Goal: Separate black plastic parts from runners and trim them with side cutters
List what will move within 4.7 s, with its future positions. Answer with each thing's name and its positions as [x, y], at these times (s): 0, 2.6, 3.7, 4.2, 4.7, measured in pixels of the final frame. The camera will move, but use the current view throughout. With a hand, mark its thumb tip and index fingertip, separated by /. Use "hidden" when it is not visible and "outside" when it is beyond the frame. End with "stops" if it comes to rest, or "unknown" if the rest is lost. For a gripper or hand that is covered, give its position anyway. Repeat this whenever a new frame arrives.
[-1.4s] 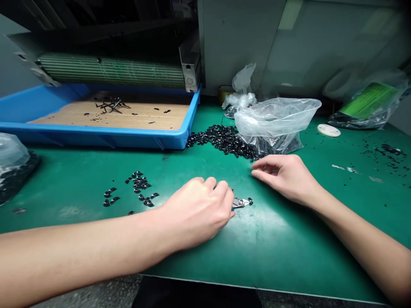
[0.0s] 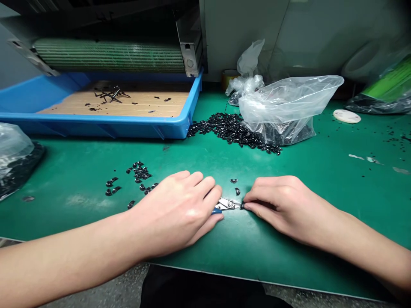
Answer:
blue-handled side cutters: [223, 205] [36, 259] [134, 118] [135, 119] [116, 115]
clear plastic bag with a shallow layer of black parts: [285, 110] [285, 110] [285, 107] [306, 110] [300, 113]
pile of black plastic parts: [232, 131] [225, 131] [216, 135] [227, 134] [202, 133]
left hand: [220, 214]/[211, 202] [84, 208]/[83, 213] [131, 123]/[129, 120] [135, 125]/[129, 122] [128, 122]/[126, 116]
right hand: [249, 205]/[248, 211] [187, 147]/[187, 129] [221, 122]/[230, 107] [228, 113]/[230, 107] [204, 150]/[200, 126]

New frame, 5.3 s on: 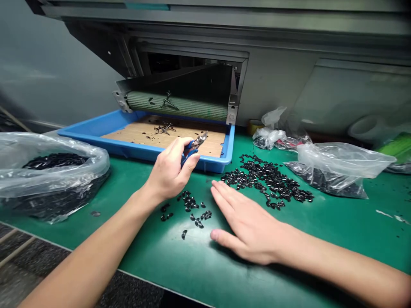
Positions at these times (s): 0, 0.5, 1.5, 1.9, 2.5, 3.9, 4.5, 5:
blue-handled side cutters: [193, 147] [180, 132] [231, 234] [235, 231] [240, 228] [250, 242] [255, 236] [264, 235]
left hand: [198, 156]/[196, 144] [177, 145]/[184, 137] [230, 242]/[223, 227] [235, 240]/[228, 223] [236, 232]/[230, 218] [250, 252]/[238, 234] [256, 245]/[243, 228] [265, 244]/[249, 229]
right hand: [212, 234]/[210, 190] [201, 197]/[196, 190] [263, 237]/[255, 235] [262, 233]/[256, 235] [262, 235]/[259, 242] [277, 239]/[269, 243] [276, 239]/[270, 241] [279, 238]/[278, 242]

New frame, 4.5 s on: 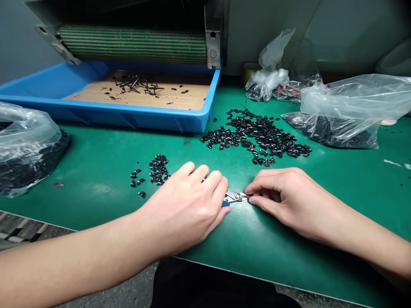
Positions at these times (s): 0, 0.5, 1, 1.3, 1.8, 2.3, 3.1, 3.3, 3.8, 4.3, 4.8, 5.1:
blue-handled side cutters: [230, 198] [240, 195] [245, 196] [194, 187] [184, 204] [175, 219] [219, 219] [214, 201] [227, 213] [230, 212] [237, 211] [220, 210]
small black plastic part: [249, 198] [255, 199] [258, 198] hidden hidden hidden hidden hidden hidden hidden hidden hidden
small black plastic part: hidden hidden hidden hidden hidden hidden [243, 216] [236, 197] [231, 166] [231, 166] [231, 166] hidden
left hand: [229, 206]/[219, 190] [239, 205]/[224, 190] [236, 197]/[226, 189] [190, 207]/[187, 181] unknown
right hand: [253, 199]/[247, 201] [258, 197]/[256, 201] [263, 198]/[260, 207] [258, 202]/[250, 197] [173, 176]/[179, 180] [270, 167]/[264, 167] [259, 212]/[251, 213] [259, 213]/[252, 214] [260, 212]/[253, 216] [260, 213]/[252, 216] [258, 214]/[254, 221] [229, 171]/[229, 169]

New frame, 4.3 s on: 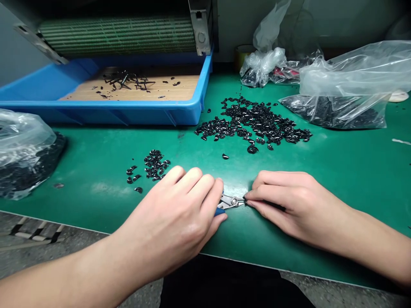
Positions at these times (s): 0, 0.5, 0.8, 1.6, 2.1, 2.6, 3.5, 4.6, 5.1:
blue-handled side cutters: [225, 203] [232, 202] [214, 201] [204, 173] [213, 169] [216, 167] [93, 245] [202, 175] [205, 170]
left hand: [224, 215]/[218, 193] [220, 207]/[211, 198] [209, 207]/[199, 195] [204, 183]/[196, 172] [212, 178]/[206, 164] [213, 173]/[207, 160] [103, 247]/[101, 225] [202, 185]/[197, 168] [202, 180]/[192, 167]
right hand: [255, 202]/[248, 206] [253, 203]/[250, 211] [223, 162]/[223, 160] [238, 169]/[226, 172] [237, 168]/[233, 171] [238, 168]/[233, 174] [210, 142]/[217, 147] [227, 171]/[219, 174] [226, 169]/[221, 175]

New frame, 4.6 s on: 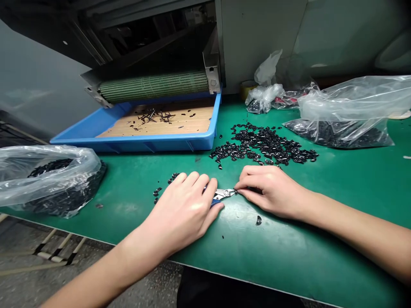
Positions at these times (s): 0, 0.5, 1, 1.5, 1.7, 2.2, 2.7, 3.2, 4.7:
blue-handled side cutters: [220, 195] [222, 190] [220, 196] [212, 188] [216, 187] [223, 184] [226, 181] [212, 181] [247, 188]
left hand: [221, 204]/[215, 188] [220, 199]/[211, 188] [217, 204]/[205, 194] [213, 196]/[204, 188] [217, 195]/[208, 187] [225, 192]/[215, 182] [227, 188]/[216, 182] [214, 190]/[203, 186] [251, 197]/[238, 186]
right hand: [243, 190]/[235, 193] [241, 189]/[236, 195] [223, 172]/[224, 177] [232, 176]/[242, 179] [241, 180]/[240, 181] [244, 181]/[242, 184] [242, 182]/[241, 187] [267, 169]/[264, 169] [268, 184]/[264, 191]

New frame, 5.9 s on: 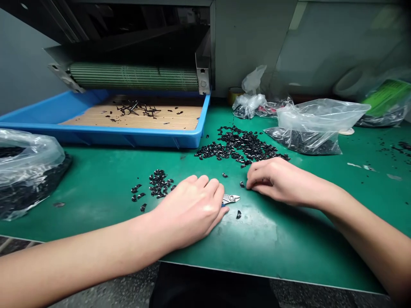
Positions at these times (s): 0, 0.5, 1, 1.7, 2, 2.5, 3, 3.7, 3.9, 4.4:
blue-handled side cutters: [226, 199] [231, 191] [234, 190] [182, 168] [118, 134] [102, 132] [198, 196] [197, 202] [212, 191] [209, 170]
left hand: [228, 207]/[214, 199] [233, 199]/[224, 185] [231, 195]/[221, 186] [186, 177]/[184, 162] [125, 142]/[134, 132] [109, 140]/[113, 128] [189, 202]/[196, 185] [209, 226]/[200, 200] [226, 221]/[214, 191] [219, 181]/[215, 165]
right hand: [256, 185]/[250, 192] [251, 190]/[248, 193] [250, 190]/[248, 196] [252, 188]/[247, 183] [213, 212]/[214, 175] [186, 182]/[179, 166] [248, 174]/[239, 172] [270, 191]/[266, 194] [271, 191]/[267, 191] [256, 204]/[251, 204]

